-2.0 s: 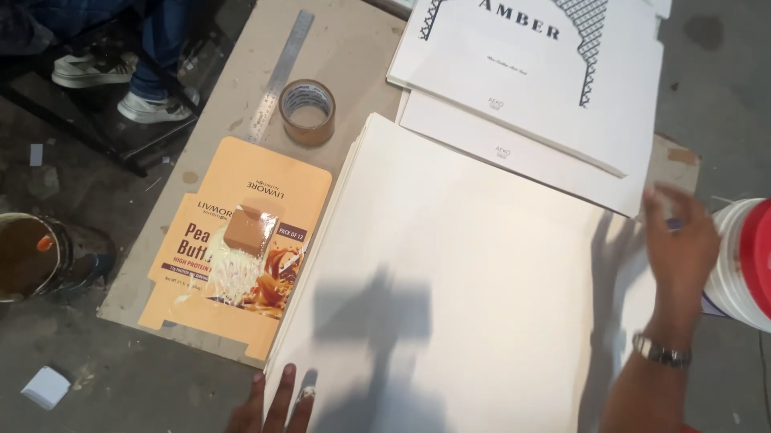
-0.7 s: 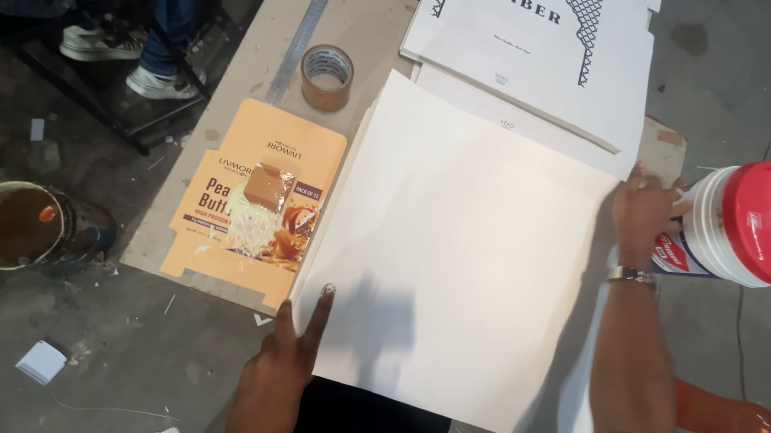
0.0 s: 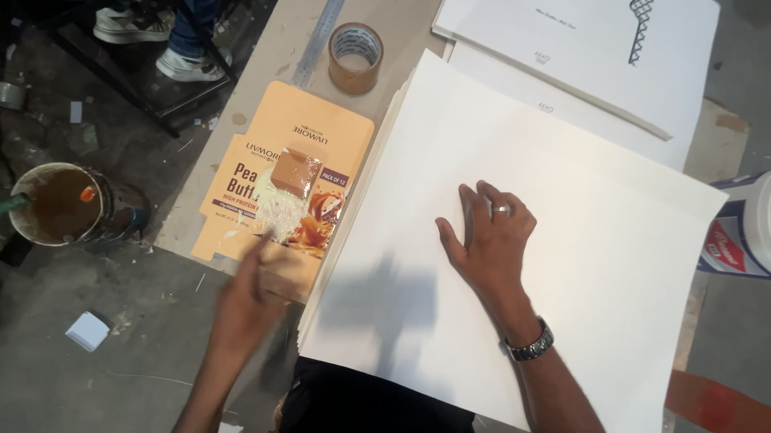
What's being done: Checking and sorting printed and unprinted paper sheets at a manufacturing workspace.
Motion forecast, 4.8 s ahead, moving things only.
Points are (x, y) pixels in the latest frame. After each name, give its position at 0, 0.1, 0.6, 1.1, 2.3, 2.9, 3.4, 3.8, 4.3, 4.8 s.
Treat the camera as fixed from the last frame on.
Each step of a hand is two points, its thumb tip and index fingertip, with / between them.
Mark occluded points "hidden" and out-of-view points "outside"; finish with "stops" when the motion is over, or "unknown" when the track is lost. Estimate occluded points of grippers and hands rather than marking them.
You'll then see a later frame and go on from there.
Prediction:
left hand: (300, 306)/(279, 243) (289, 252)/(267, 218) (292, 230)/(277, 202) (286, 238)/(280, 219) (420, 83)/(430, 67) (411, 82)/(429, 68) (413, 79)/(432, 69) (397, 131)/(413, 123) (352, 265)/(365, 264) (311, 364)/(329, 368)
right hand: (442, 223)/(466, 191) (440, 224)/(466, 191) (441, 225)/(462, 189) (442, 221)/(460, 185) (443, 220)/(470, 175) (443, 220)/(470, 175) (443, 219)/(470, 175) stops

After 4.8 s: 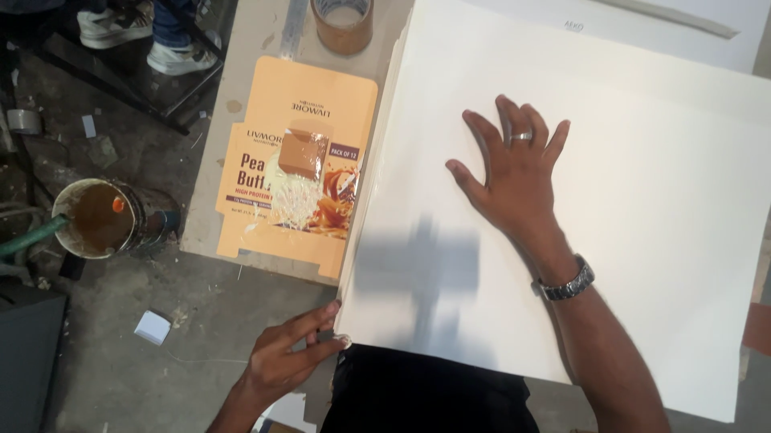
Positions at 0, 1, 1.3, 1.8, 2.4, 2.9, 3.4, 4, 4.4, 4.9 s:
left hand: (327, 334)/(343, 337) (322, 322)/(344, 316) (315, 326)/(329, 324) (376, 23)/outside (377, 70)/(401, 56) (383, 21)/(406, 6) (363, 185)/(375, 182) (325, 351)/(338, 358) (315, 377)/(331, 351) (335, 185)/(355, 158)
right hand: (450, 166)/(469, 119) (454, 164)/(474, 117) (453, 163)/(476, 114) (446, 167)/(467, 116) (445, 168)/(465, 118) (446, 170)/(465, 121) (446, 171)/(466, 120) (454, 176)/(475, 131) (434, 292)/(448, 231) (424, 373)/(436, 286)

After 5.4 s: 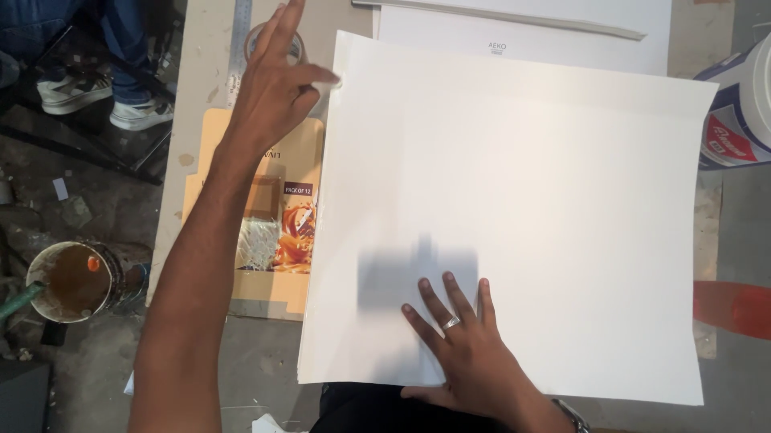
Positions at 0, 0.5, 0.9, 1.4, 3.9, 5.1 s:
large blank white paper sheet: (508, 223) (508, 223) (508, 223) (537, 122) hidden hidden
left hand: (306, 86)/(330, 81) (310, 184)/(321, 184) (299, 279)/(318, 280) (375, 390)/(353, 371) (416, 342)/(412, 316) (257, 247)/(233, 224)
right hand: (402, 395)/(404, 304) (409, 387)/(412, 321) (442, 353)/(414, 315) (476, 248)/(467, 207) outside (418, 152)/(424, 113)

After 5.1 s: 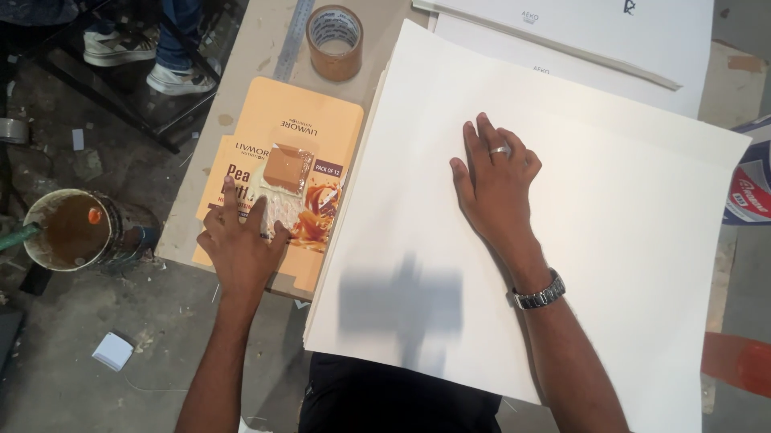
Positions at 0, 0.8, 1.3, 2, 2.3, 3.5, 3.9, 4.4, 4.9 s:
left hand: (279, 228)/(261, 202) (382, 90)/(395, 69) (402, 57)/(391, 7) (403, 55)/(408, 23) (402, 51)/(409, 29) (394, 42)/(410, 25) (385, 74)/(400, 62) (351, 191)/(369, 183) (317, 333)/(328, 331)

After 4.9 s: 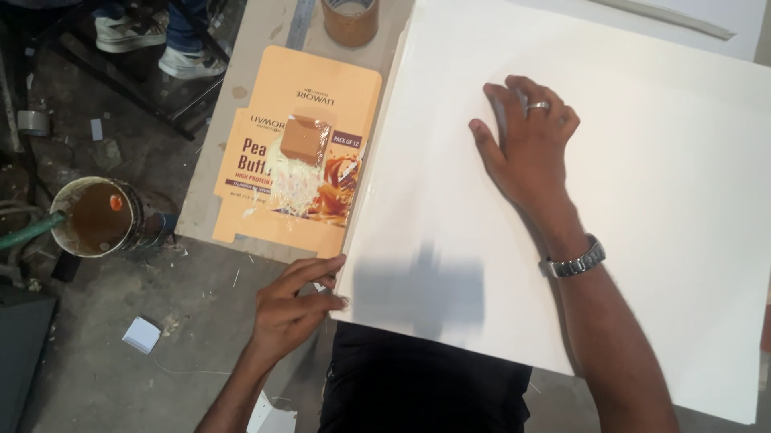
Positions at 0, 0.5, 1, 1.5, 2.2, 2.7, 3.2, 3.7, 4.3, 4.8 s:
left hand: (331, 302)/(341, 299) (321, 288)/(341, 293) (320, 291)/(347, 289) (363, 103)/(385, 71) (389, 14)/(412, 7) (380, 64)/(400, 55) (363, 258)/(367, 253) (332, 307)/(346, 309) (353, 196)/(370, 167) (384, 46)/(402, 36)
right hand: (475, 129)/(490, 91) (477, 133)/(492, 96) (480, 133)/(497, 96) (478, 129)/(496, 91) (476, 131)/(491, 94) (476, 133)/(489, 97) (477, 135)/(493, 98) (482, 138)/(496, 101) (480, 132)/(487, 112) (478, 127)/(488, 104)

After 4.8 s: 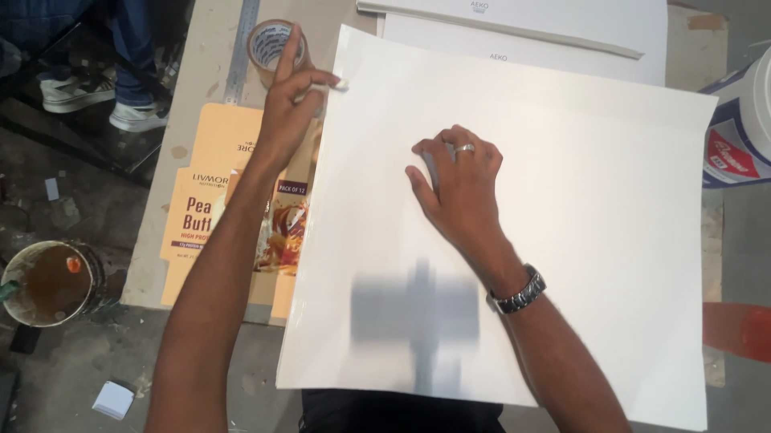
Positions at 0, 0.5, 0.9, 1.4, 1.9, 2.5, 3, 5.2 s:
large blank white paper sheet: (500, 229) (500, 229) (500, 229) (500, 229) (481, 255) (481, 253) (506, 210) outside
left hand: (319, 99)/(336, 89) (325, 52)/(339, 41) (312, 131)/(327, 122) (397, 416)/(393, 336) (394, 428)/(403, 346) (400, 425)/(414, 381) unknown
right hand: (411, 172)/(418, 149) (412, 170)/(420, 147) (404, 176)/(423, 147) (421, 182)/(425, 161) (454, 431)/(453, 334) (477, 427)/(475, 356) (529, 350)/(486, 305) (467, 11)/outside

